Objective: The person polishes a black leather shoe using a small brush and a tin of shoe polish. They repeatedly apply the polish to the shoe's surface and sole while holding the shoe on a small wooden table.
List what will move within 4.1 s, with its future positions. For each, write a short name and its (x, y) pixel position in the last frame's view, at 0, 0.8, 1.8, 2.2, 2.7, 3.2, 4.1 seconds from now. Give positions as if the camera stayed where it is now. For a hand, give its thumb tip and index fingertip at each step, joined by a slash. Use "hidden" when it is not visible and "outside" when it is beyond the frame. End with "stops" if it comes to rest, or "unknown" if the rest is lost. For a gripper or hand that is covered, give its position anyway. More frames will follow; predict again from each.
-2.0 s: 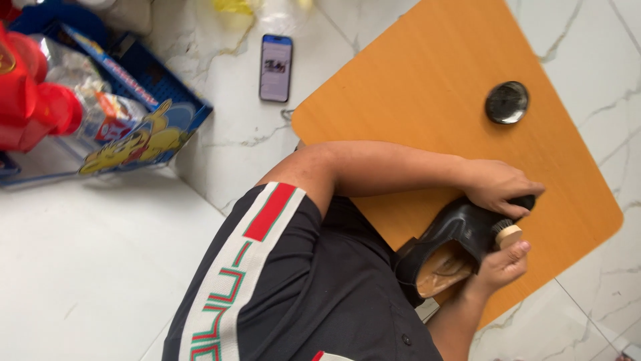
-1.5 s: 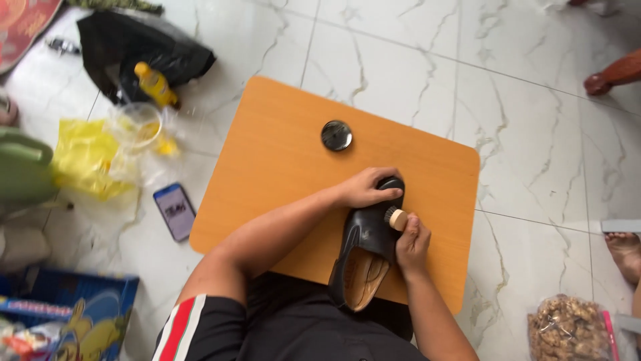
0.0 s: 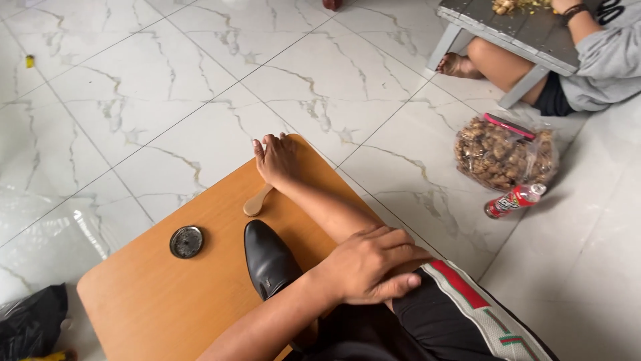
left hand: (415, 281)/(424, 254) (388, 239)/(374, 232) (399, 238)/(378, 237) (400, 237)/(377, 239) (408, 247)/(386, 239) (400, 262)/(386, 247) (400, 266)/(382, 243)
right hand: (254, 143)/(264, 145) (248, 145)/(259, 147) (247, 146)/(258, 147) (246, 146)/(258, 147) (244, 145)/(255, 148) (237, 149)/(251, 151) (237, 143)/(249, 149)

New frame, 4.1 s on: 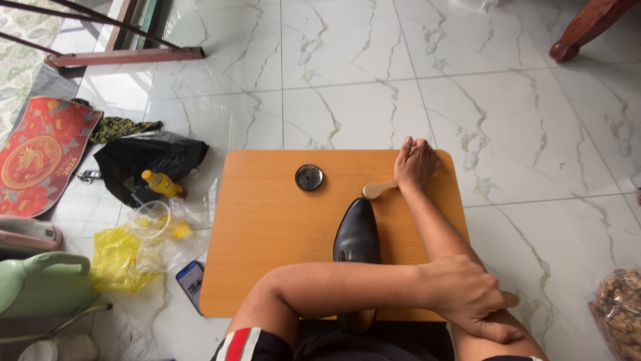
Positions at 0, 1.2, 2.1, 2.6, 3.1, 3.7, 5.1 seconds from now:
black leather shoe: (357, 251) (359, 261) (351, 223) (348, 226) (351, 224) (347, 228) (347, 222)
small wooden polish brush: (377, 190) (378, 187) (413, 166) (379, 183) (364, 183) (366, 202) (363, 195)
left hand: (509, 337)/(493, 305) (376, 229)/(366, 195) (344, 212)/(355, 197) (333, 214)/(344, 191) (330, 214)/(332, 183) (331, 220)/(323, 197) (330, 217)/(323, 192)
right hand: (407, 138)/(408, 149) (399, 185)/(387, 172) (425, 173)/(415, 193) (382, 197)/(384, 186) (370, 202)/(366, 183) (366, 219)/(361, 191) (351, 203)/(353, 187)

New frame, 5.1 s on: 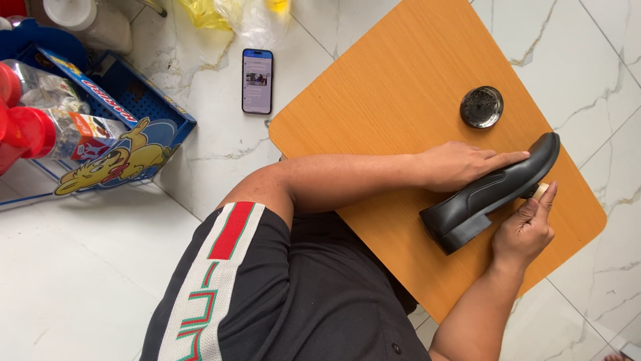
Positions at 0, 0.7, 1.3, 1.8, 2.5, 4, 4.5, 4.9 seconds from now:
black leather shoe: (489, 195) (492, 191) (504, 190) (497, 192) (500, 193) (492, 199) (489, 204) (485, 204)
small wooden polish brush: (540, 194) (548, 184) (581, 189) (581, 188) (586, 188) (598, 187) (606, 184) (609, 191)
left hand: (487, 177)/(522, 151) (492, 175)/(530, 147) (516, 172)/(575, 154) (513, 176)/(578, 157) (515, 174)/(583, 158) (518, 184)/(580, 173) (538, 196)/(586, 198) (536, 192)/(581, 196)
right hand: (536, 199)/(554, 183) (553, 193)/(562, 180) (567, 204)/(597, 185) (568, 201)/(597, 183) (573, 202)/(601, 184) (585, 205)/(607, 186) (592, 203)/(613, 185) (599, 206)/(621, 189)

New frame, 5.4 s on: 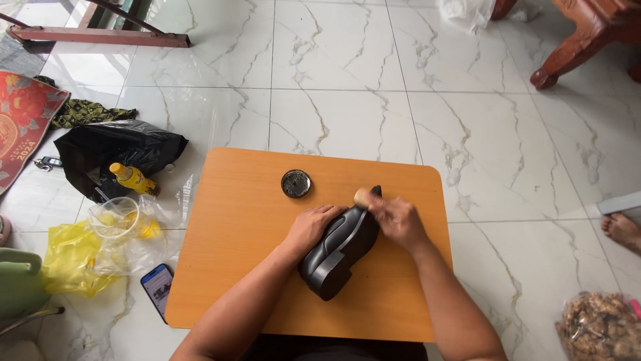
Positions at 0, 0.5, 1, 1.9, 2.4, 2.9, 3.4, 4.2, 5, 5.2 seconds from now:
black leather shoe: (340, 246) (338, 245) (330, 253) (360, 238) (345, 243) (339, 248) (339, 248) (339, 248) (335, 250) (337, 261)
small wooden polish brush: (366, 200) (363, 223) (351, 230) (390, 194) (374, 241) (370, 231) (371, 233) (376, 233) (355, 253) (345, 229)
left hand: (331, 216)/(347, 209) (331, 218)/(346, 208) (328, 230)/(343, 215) (357, 241)/(366, 220) (337, 253)/(335, 226) (103, 345)/(93, 340) (154, 302)/(130, 311) (162, 285)/(131, 301) (322, 214)/(322, 189) (347, 204)/(354, 189)
right hand: (373, 207)/(367, 195) (370, 229)/(361, 216) (364, 236)/(358, 227) (397, 203)/(396, 187) (384, 249)/(380, 234) (377, 239)/(372, 224) (375, 241)/(373, 226) (381, 243)/(380, 228) (360, 264)/(355, 244) (352, 240)/(342, 226)

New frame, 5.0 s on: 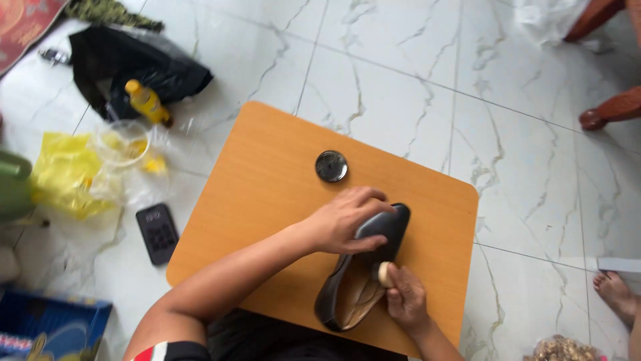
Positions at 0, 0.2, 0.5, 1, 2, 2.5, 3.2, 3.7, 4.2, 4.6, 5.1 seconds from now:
black leather shoe: (363, 263) (355, 270) (355, 269) (352, 267) (344, 265) (342, 260) (343, 262) (340, 262) (338, 263) (340, 265) (349, 271)
small wooden polish brush: (386, 275) (385, 248) (379, 260) (412, 229) (386, 255) (379, 273) (382, 247) (368, 254) (379, 260) (369, 255) (355, 275)
left hand: (378, 234)/(386, 206) (400, 226)/(410, 210) (392, 219)/(403, 213) (392, 206)/(401, 202) (393, 210)/(398, 207) (393, 203)/(399, 204) (400, 212)/(402, 204) (398, 212)/(402, 206) (399, 214)/(403, 209) (398, 225)/(404, 211) (400, 226)/(405, 222)
right hand: (387, 288)/(388, 266) (388, 262)/(384, 244) (384, 265)/(379, 252) (410, 252)/(405, 242) (390, 277)/(379, 256) (385, 287)/(373, 267) (387, 257)/(388, 233) (375, 263)/(373, 247) (387, 265)/(384, 252) (378, 266)/(377, 251) (372, 283)/(367, 272)

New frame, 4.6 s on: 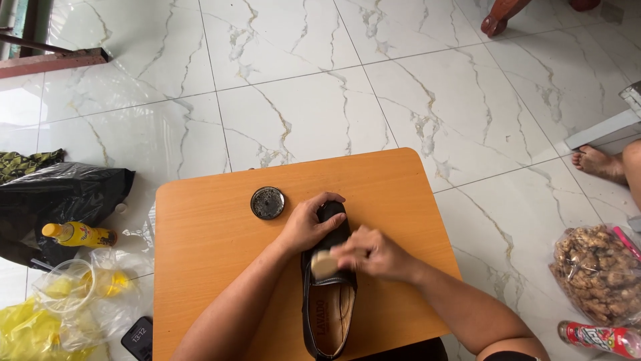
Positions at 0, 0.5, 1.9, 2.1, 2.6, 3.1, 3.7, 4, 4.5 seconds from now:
small wooden polish brush: (327, 264) (327, 289) (340, 252) (350, 230) (352, 249) (353, 212) (358, 207) (358, 203) (352, 239)
left hand: (343, 218)/(342, 202) (341, 220)/(343, 213) (332, 206)/(340, 201) (334, 206)/(341, 201) (333, 204)/(340, 202) (330, 200)/(340, 201) stops
right hand: (341, 268)/(333, 255) (344, 287)/(337, 278) (356, 243)/(354, 241) (358, 234)/(356, 236) (356, 231)/(356, 236) (362, 212)/(359, 216) (370, 209)/(368, 213) (368, 204)/(365, 208) (360, 222)/(364, 227)

